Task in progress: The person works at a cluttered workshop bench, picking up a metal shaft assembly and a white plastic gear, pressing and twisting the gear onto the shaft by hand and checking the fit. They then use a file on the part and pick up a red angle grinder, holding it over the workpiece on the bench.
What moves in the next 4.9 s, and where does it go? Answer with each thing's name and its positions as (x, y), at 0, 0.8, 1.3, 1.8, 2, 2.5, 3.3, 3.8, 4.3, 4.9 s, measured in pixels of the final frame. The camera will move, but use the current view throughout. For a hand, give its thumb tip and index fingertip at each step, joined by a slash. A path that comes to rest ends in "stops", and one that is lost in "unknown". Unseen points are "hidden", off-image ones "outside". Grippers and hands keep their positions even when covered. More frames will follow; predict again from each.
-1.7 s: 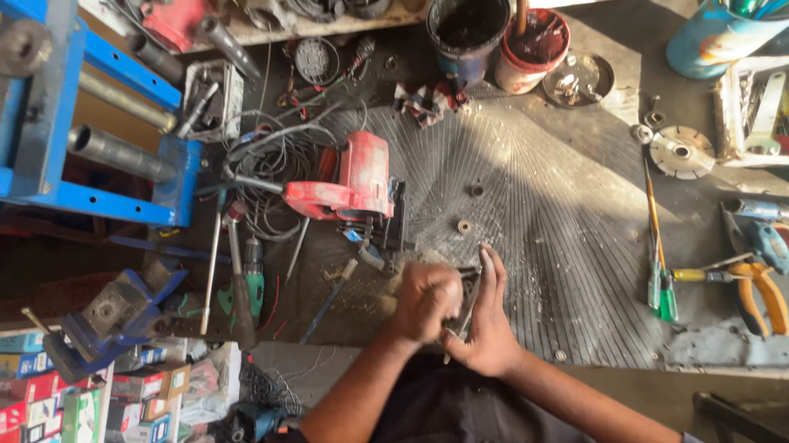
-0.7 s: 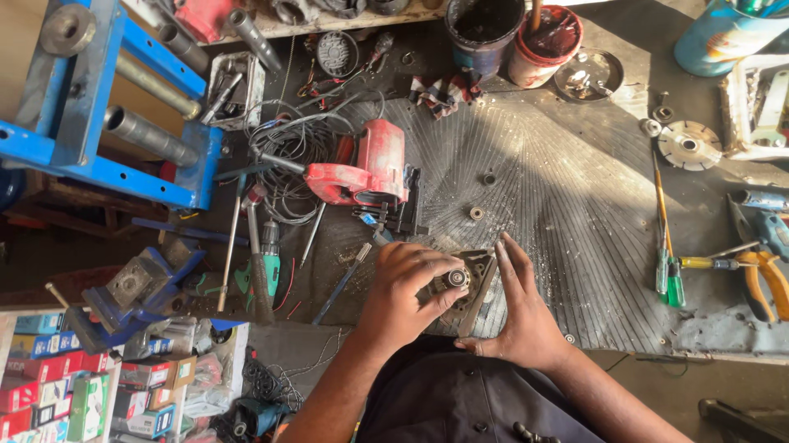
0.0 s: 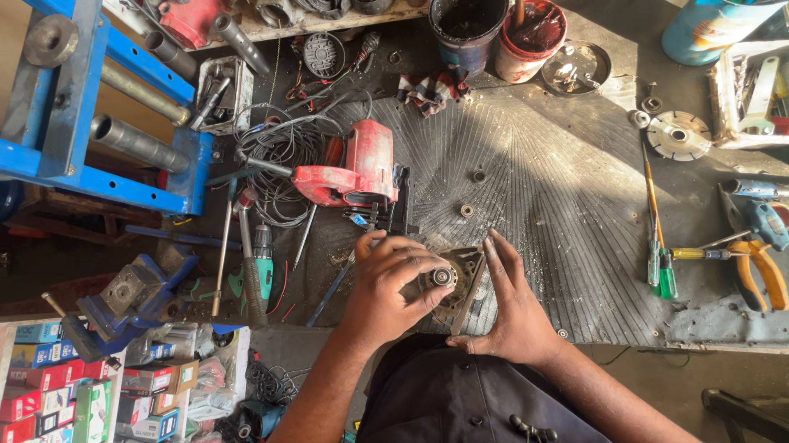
metal gear housing with armature shaft: (456, 285) (454, 281) (490, 296) (509, 304) (510, 304) (511, 304) (513, 304) (513, 301) (485, 290) (488, 286)
left hand: (451, 290)/(443, 268) (449, 317)/(426, 237) (465, 326)/(454, 264) (484, 332)/(482, 277) (482, 331)/(482, 278) (486, 331)/(484, 276) (497, 334)/(481, 275) (489, 321)/(467, 276) (350, 206)/(340, 174) (350, 158)/(359, 165)
right hand: (450, 348)/(489, 238) (458, 350)/(495, 240) (544, 324)/(541, 270) (554, 338)/(554, 308) (562, 346)/(564, 311) (573, 326)/(572, 327) (583, 335)/(586, 334) (582, 342)/(588, 320) (464, 320)/(522, 271) (515, 295)/(520, 264)

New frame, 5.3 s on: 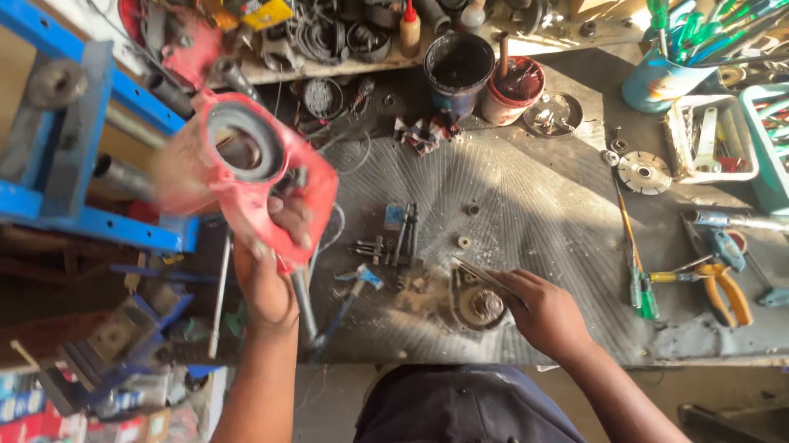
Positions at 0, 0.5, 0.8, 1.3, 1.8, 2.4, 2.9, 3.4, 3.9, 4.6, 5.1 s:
metal gear housing with armature shaft: (481, 302) (488, 282) (482, 291) (489, 297) (494, 291) (497, 301) (490, 299) (492, 281) (489, 297) (526, 306) (527, 309)
red power tool motor housing: (247, 172) (330, 272) (349, 272) (355, 276) (355, 276) (355, 276) (355, 276) (363, 277) (399, 309) (508, 311) (514, 324)
small black bearing cap: (472, 209) (472, 209) (472, 209) (470, 211) (467, 213) (501, 293) (501, 290) (509, 249) hidden hidden hidden
black plastic baffle ring: (244, 139) hidden hidden hidden hidden hidden hidden hidden hidden (371, 262) (371, 262)
left hand: (260, 252)/(278, 206) (379, 313)/(356, 292) (378, 310)/(364, 302) (469, 212)/(473, 197) (478, 226)/(479, 208) (505, 309)/(503, 283) (507, 307)/(498, 294) (376, 296)/(359, 222) (430, 347)/(351, 250) (559, 318)/(501, 240) (563, 330)/(498, 258)
right hand: (504, 296)/(491, 267) (505, 250)/(503, 255) (506, 290)/(497, 271) (525, 285)/(513, 269) (519, 299)/(513, 268) (512, 313)/(512, 284) (509, 306)/(509, 282) (528, 290)/(521, 256) (532, 317)/(521, 285) (525, 321)/(518, 283) (526, 323)/(521, 290)

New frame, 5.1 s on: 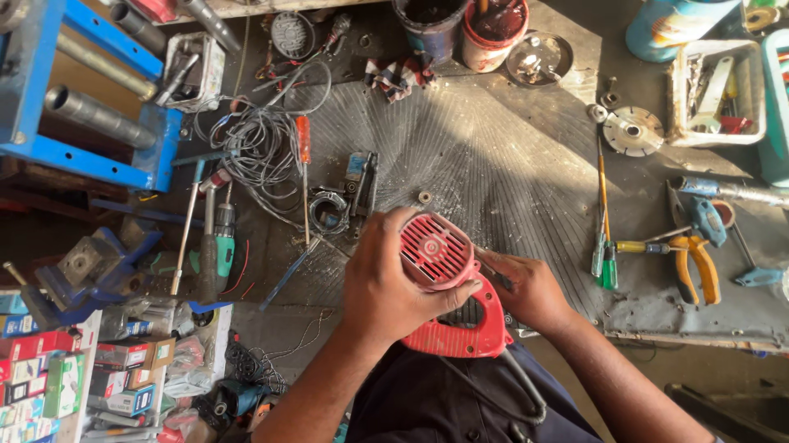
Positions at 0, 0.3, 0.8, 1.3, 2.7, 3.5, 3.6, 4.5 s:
metal gear housing with armature shaft: (488, 271) (494, 268) (490, 262) (424, 231) (413, 241) (403, 234) (403, 233) (413, 234)
red power tool motor housing: (446, 281) (448, 273) (451, 278) (433, 275) (402, 262) (411, 253) stops
left hand: (480, 287)/(415, 207) (478, 281)/(414, 200) (479, 291)/(424, 215) (396, 261)/(399, 241) (397, 234)/(398, 225) (389, 222)/(397, 209) (388, 223)/(402, 210) (396, 226)/(407, 215)
right hand: (481, 284)/(480, 250) (486, 280)/(483, 249) (492, 265)/(487, 237) (402, 291)/(430, 208) (397, 243)/(423, 203) (411, 226)/(433, 213) (412, 233)/(433, 213) (415, 239)/(433, 219)

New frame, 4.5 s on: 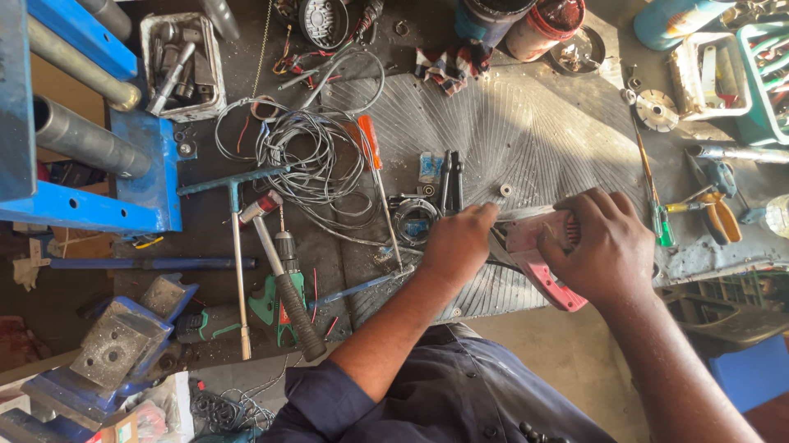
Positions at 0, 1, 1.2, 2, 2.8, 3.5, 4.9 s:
metal gear housing with armature shaft: (504, 229) (506, 228) (510, 228) (500, 228) (529, 219) (576, 232) (547, 233)
red power tool motor housing: (545, 252) (544, 256) (548, 254) (537, 247) (538, 261) (565, 225) (546, 222)
left hand: (482, 224)/(492, 211) (489, 219)/(492, 209) (497, 222)/(495, 213) (489, 224)/(493, 207) (533, 291)/(485, 256) (532, 253)/(500, 216) (421, 255)/(411, 225)
right hand: (545, 234)/(563, 212) (543, 234)/(562, 213) (536, 234)/(564, 201) (578, 224)/(566, 203) (547, 227)/(531, 220) (568, 236)/(564, 224) (609, 67)/(604, 60)

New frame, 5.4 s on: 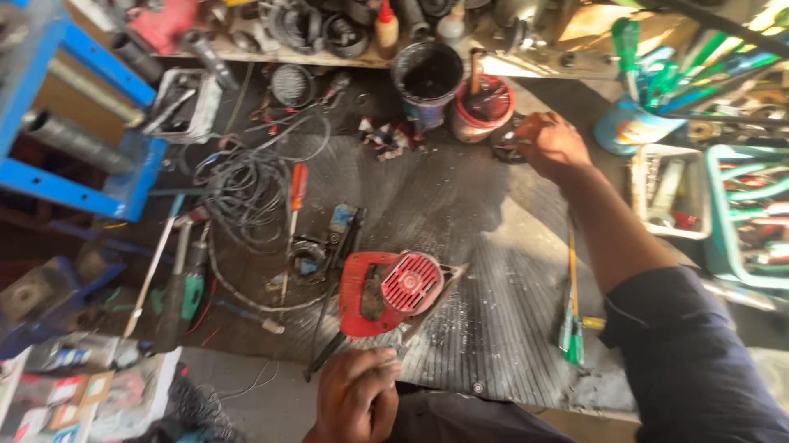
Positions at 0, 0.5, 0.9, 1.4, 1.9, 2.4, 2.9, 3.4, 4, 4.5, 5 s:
blue toothbrush: (250, 316) (250, 316) (265, 317) (248, 369) (218, 389) (214, 430) (196, 413) (206, 395) (259, 351) (299, 328) (381, 362)
long metal screws: hidden (539, 210) (442, 374) (303, 356) (282, 386) (262, 436) (275, 424) (282, 421) (309, 401) (327, 369) (420, 360)
left hand: (388, 372)/(389, 369) (221, 346)/(212, 330) (254, 325)/(255, 309) (243, 383)/(237, 357) (203, 405)/(191, 390) (196, 427)/(197, 424) (184, 413)/(174, 404) (186, 407)/(189, 398) (230, 369)/(251, 342) (316, 363)/(329, 368) (359, 373)/(352, 364)
right hand: (510, 144)/(509, 132) (536, 211)/(542, 190) (447, 377)/(438, 364) (309, 364)/(299, 351) (293, 381)/(277, 380) (274, 429)/(260, 425) (288, 438)/(269, 438) (289, 430)/(278, 433) (317, 405)/(312, 408) (315, 389)/(315, 373) (419, 368)/(421, 353)

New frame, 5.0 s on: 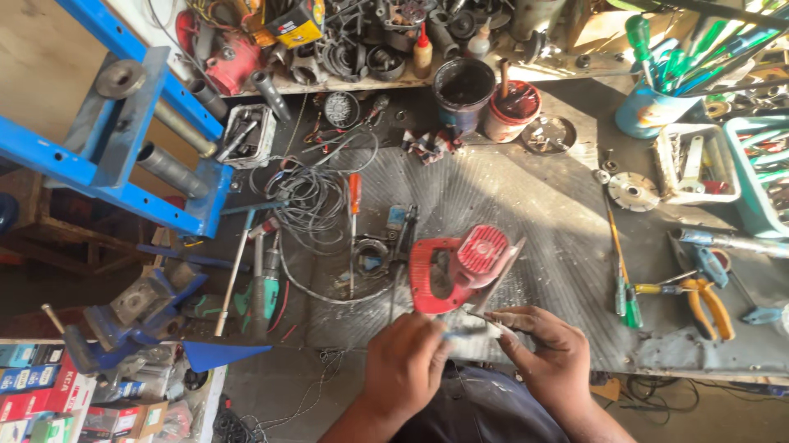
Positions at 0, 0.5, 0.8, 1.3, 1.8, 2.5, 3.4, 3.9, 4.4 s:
blue toothbrush: (459, 331) (478, 312) (347, 278) (336, 289) stops
long metal screws: (496, 324) (542, 311) (584, 211) (534, 85) (526, 93) (530, 91) (457, 206) (519, 177) (544, 113)
left hand: (444, 338)/(437, 330) (482, 323)/(472, 312) (355, 307)/(345, 289) (321, 334)/(295, 315) (293, 378)/(272, 358) (310, 350)/(302, 332) (387, 246)/(390, 231) (394, 279)/(395, 261) (390, 303)/(387, 281)
right hand: (496, 331)/(496, 318) (548, 326)/(547, 314) (575, 212)/(578, 208) (528, 91)/(532, 94) (528, 100)/(529, 96) (538, 84)/(545, 81) (477, 225)/(473, 211) (527, 189)/(529, 180) (534, 110)/(540, 104)

